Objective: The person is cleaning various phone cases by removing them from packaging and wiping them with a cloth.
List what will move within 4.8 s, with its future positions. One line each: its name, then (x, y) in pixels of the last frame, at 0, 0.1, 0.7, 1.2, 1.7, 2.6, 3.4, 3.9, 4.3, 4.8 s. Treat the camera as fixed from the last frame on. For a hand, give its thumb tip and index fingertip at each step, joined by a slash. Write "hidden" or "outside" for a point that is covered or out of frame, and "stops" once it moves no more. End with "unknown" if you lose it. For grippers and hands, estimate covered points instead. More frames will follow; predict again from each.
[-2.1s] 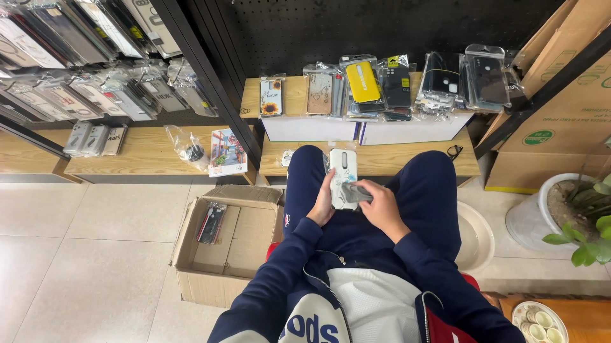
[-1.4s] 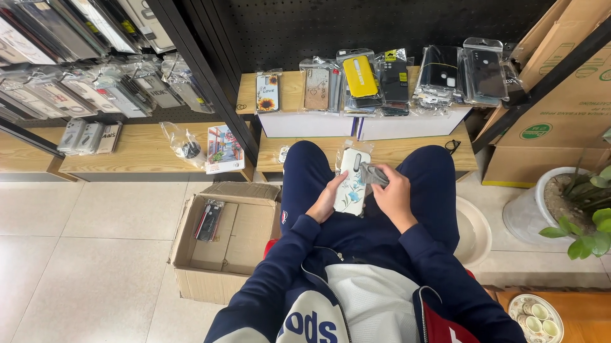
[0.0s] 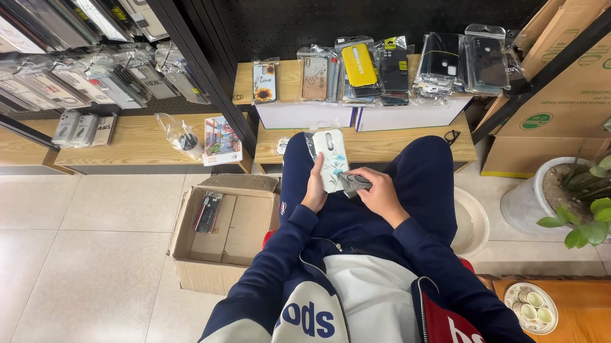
white floral phone case in clear sleeve: (331, 161) (340, 166) (351, 176) (350, 173) (351, 175) (336, 166) (347, 169) (362, 181) (361, 178) (353, 169)
gray cleaning cloth: (353, 183) (358, 176) (370, 167) (353, 179) (343, 189) (338, 192) (370, 168) (383, 160) (388, 158) (375, 163)
left hand: (322, 151)/(332, 153) (330, 154)/(337, 156) (330, 157)/(358, 170) (326, 156)/(353, 169) (328, 153)/(349, 163) (308, 150)/(340, 154) (338, 159)/(348, 164) (364, 191)/(367, 192) (365, 186)/(367, 187) (351, 170)/(354, 172)
right hand: (359, 187)/(346, 172) (363, 183)/(353, 168) (371, 174)/(366, 159) (356, 182)/(348, 171) (348, 190)/(336, 183) (345, 196)/(334, 187) (370, 171)/(369, 165) (379, 159)/(380, 154) (386, 158)/(388, 151) (369, 164)/(371, 155)

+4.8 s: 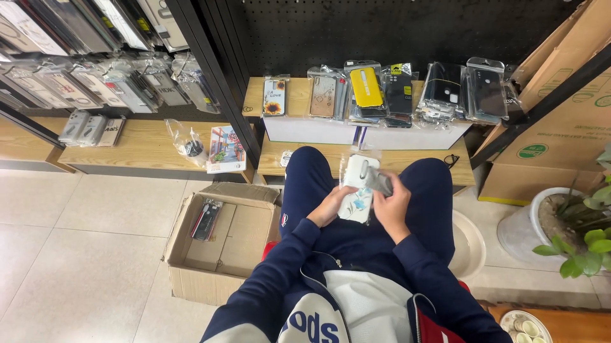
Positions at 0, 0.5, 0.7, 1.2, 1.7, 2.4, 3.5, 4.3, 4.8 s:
white floral phone case in clear sleeve: (358, 188) (352, 186) (356, 189) (364, 199) (364, 200) (351, 192) (333, 179) (341, 183) (345, 182)
gray cleaning cloth: (380, 183) (362, 188) (356, 192) (365, 193) (382, 184) (375, 187) (359, 194) (369, 190) (380, 186)
left hand: (356, 188)/(358, 191) (330, 164)/(353, 176) (345, 180)/(354, 181) (362, 176)/(368, 183) (365, 179)/(371, 187) (346, 180)/(352, 185) (320, 168)/(334, 172) (325, 171)/(340, 175) (323, 170)/(346, 174)
right hand: (374, 184)/(377, 175) (364, 191)/(358, 179) (360, 193)/(350, 183) (366, 191)/(359, 181) (385, 184)/(381, 172) (372, 187)/(371, 178) (355, 195)/(354, 188) (364, 191)/(364, 184) (374, 186)/(375, 178)

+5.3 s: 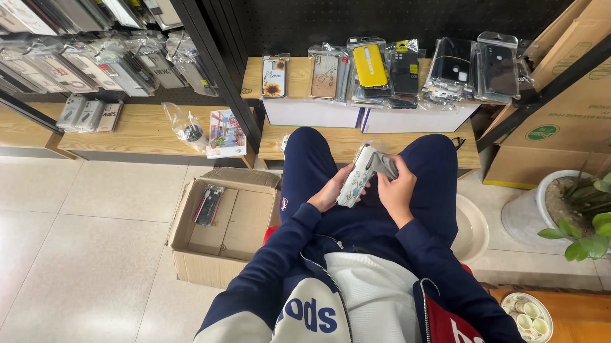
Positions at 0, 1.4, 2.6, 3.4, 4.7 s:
gray cleaning cloth: (384, 165) (370, 172) (384, 165) (387, 163) (349, 187)
left hand: (352, 163)/(366, 169) (351, 169)/(359, 170) (338, 153)/(365, 165) (360, 169)/(367, 175) (340, 155)/(346, 156)
right hand: (381, 167)/(381, 159) (371, 176)/(364, 159) (380, 168)/(382, 157) (381, 163)/(382, 152) (357, 195)/(340, 179)

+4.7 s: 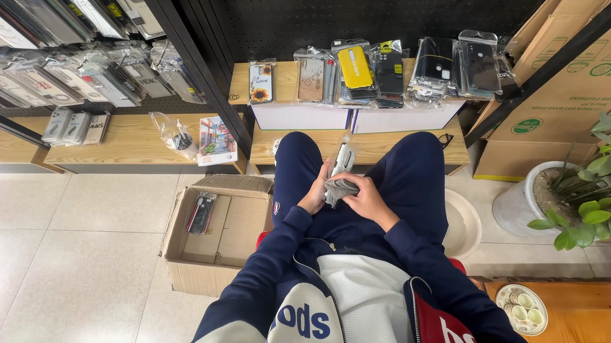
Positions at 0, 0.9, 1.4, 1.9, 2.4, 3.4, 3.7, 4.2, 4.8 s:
white floral phone case in clear sleeve: (339, 173) (343, 178) (335, 168) (330, 166) (340, 174) (331, 167) (332, 167) (335, 169) (350, 181)
gray cleaning cloth: (339, 190) (362, 169) (350, 178) (352, 177) (368, 167) (358, 174) (357, 173) (361, 171) (378, 162)
left hand: (328, 158)/(335, 158) (336, 158)/(352, 166) (319, 154)/(336, 159) (313, 151)/(330, 157) (325, 157)/(340, 164) (315, 155)/(330, 158) (314, 156)/(331, 158) (319, 156)/(334, 158) (349, 164)/(360, 174)
right hand: (347, 196)/(330, 182) (363, 176)/(357, 161) (350, 183)/(342, 170) (351, 182)/(344, 168) (364, 169)/(362, 157) (353, 176)/(350, 165) (355, 177)/(350, 164) (360, 175)/(355, 162) (372, 163)/(373, 153)

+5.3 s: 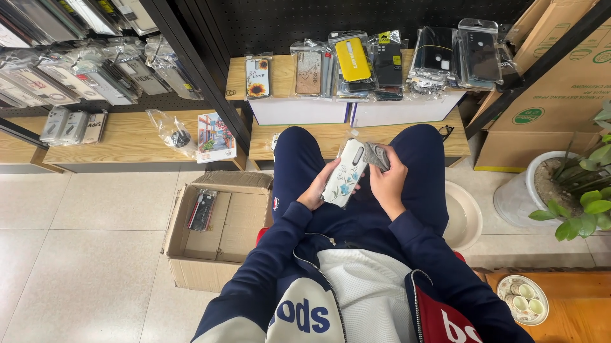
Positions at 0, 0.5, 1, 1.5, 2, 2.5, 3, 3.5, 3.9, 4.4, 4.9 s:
white floral phone case in clear sleeve: (346, 173) (343, 170) (349, 181) (348, 176) (350, 179) (334, 163) (327, 160) (345, 166) (350, 171) (320, 153) (344, 165)
gray cleaning cloth: (376, 156) (376, 155) (363, 163) (354, 170) (374, 158) (360, 165) (351, 172) (347, 174) (363, 162) stops
left hand: (339, 154)/(358, 166) (333, 150)/(357, 162) (351, 162)/(357, 173) (347, 152)/(349, 163) (357, 168)/(359, 175) (319, 148)/(335, 155) (311, 149)/(330, 150) (335, 155)/(352, 168) (347, 160)/(356, 175) (318, 150)/(315, 148) (345, 162)/(343, 155)
right hand: (370, 155)/(371, 147) (371, 158)/(372, 148) (360, 162)/(356, 150) (356, 176)/(347, 159) (371, 160)/(370, 146) (357, 172)/(351, 158) (348, 179)/(346, 165) (347, 176)/(340, 164) (361, 166)/(360, 153) (365, 167)/(363, 155) (366, 168)/(361, 153)

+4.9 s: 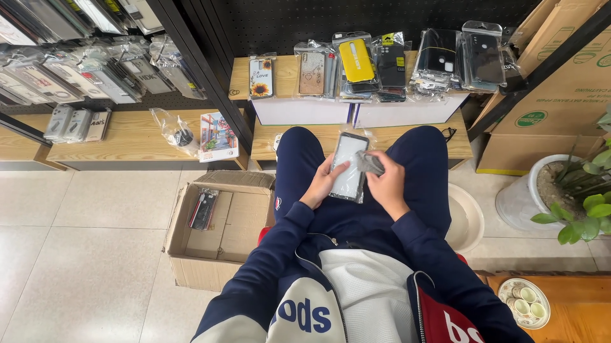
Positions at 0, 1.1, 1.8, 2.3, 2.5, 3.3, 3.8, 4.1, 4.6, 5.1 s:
white floral phone case in clear sleeve: (347, 167) (359, 170) (362, 172) (357, 170) (356, 169) (357, 170) (355, 169) (348, 162) (342, 159) (349, 162)
gray cleaning cloth: (368, 164) (389, 155) (382, 157) (364, 168) (355, 175) (366, 164) (360, 169) (350, 178) (351, 179) (360, 173)
left hand: (348, 163)/(347, 156) (357, 178)/(361, 155) (368, 178)/(369, 159) (338, 151)/(361, 156) (335, 156)/(360, 162) (335, 151)/(363, 157) (333, 152)/(355, 156) (325, 149)/(344, 149) (320, 149)/(337, 148) (330, 147)/(342, 148)
right hand: (370, 170)/(365, 155) (386, 158)/(388, 152) (374, 157)/(378, 149) (360, 172)/(358, 159) (355, 177)/(348, 164) (370, 172)/(360, 154) (366, 178)/(352, 158) (357, 185)/(343, 169) (356, 186)/(343, 171) (364, 179)/(355, 163)

